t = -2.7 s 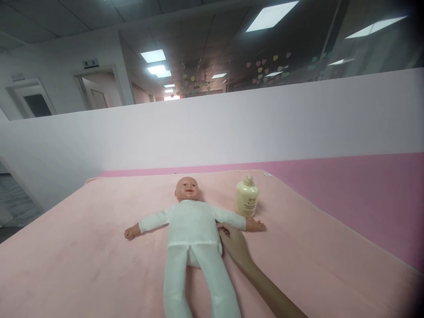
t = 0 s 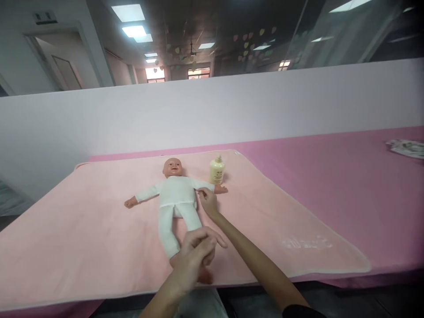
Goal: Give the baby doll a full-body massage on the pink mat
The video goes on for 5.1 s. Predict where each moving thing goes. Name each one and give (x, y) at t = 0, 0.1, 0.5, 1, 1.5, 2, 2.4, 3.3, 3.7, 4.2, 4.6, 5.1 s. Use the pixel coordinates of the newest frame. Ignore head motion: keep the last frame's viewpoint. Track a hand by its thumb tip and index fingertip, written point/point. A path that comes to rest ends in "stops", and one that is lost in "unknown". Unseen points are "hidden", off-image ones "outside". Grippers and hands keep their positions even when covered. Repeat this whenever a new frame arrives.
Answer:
left hand: (213, 236)/(221, 251) (208, 223)/(217, 233) unknown
right hand: (202, 191)/(197, 191) (205, 187)/(200, 187) (228, 152)/(224, 150) (220, 153)/(215, 152) (223, 153)/(217, 152) (214, 157)/(210, 153) (190, 171)/(182, 164) (172, 196)/(169, 190) (175, 193)/(174, 186) (186, 186)/(183, 180) (185, 184)/(182, 181) (177, 197)/(168, 195)

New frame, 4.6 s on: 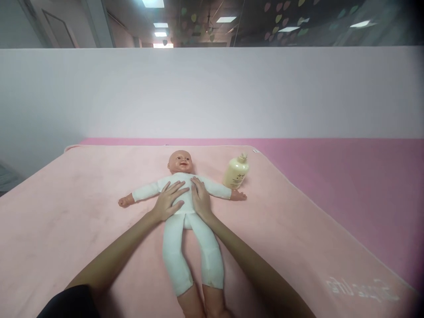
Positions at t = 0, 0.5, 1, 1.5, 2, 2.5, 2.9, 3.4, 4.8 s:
baby doll with white cloth body: (184, 206) (185, 216) (185, 223) (186, 221) (183, 222) (183, 224) (181, 219) (184, 218) (182, 225)
left hand: (184, 201)/(189, 189) (173, 189)/(172, 179) (185, 203)/(190, 201) (186, 200)/(189, 188) (178, 192)/(176, 181) (171, 191)/(169, 182) (165, 190)/(168, 184) (168, 196)/(177, 188) (181, 206)/(187, 202)
right hand: (194, 185)/(189, 179) (183, 200)/(171, 197) (197, 188)/(197, 184) (203, 192)/(196, 191) (193, 199)/(185, 197) (189, 200)/(182, 198) (184, 198)/(176, 193) (184, 191)/(185, 180) (186, 193)/(182, 185)

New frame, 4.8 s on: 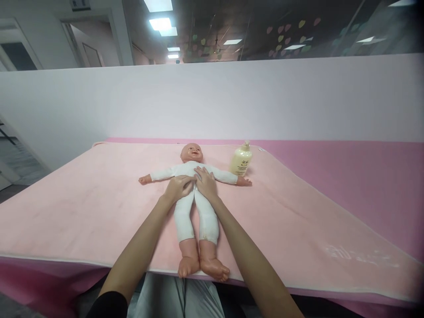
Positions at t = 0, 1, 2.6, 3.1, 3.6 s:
left hand: (192, 182)/(197, 180) (180, 172)/(173, 166) unknown
right hand: (196, 175)/(193, 169) (206, 169)/(209, 166) unknown

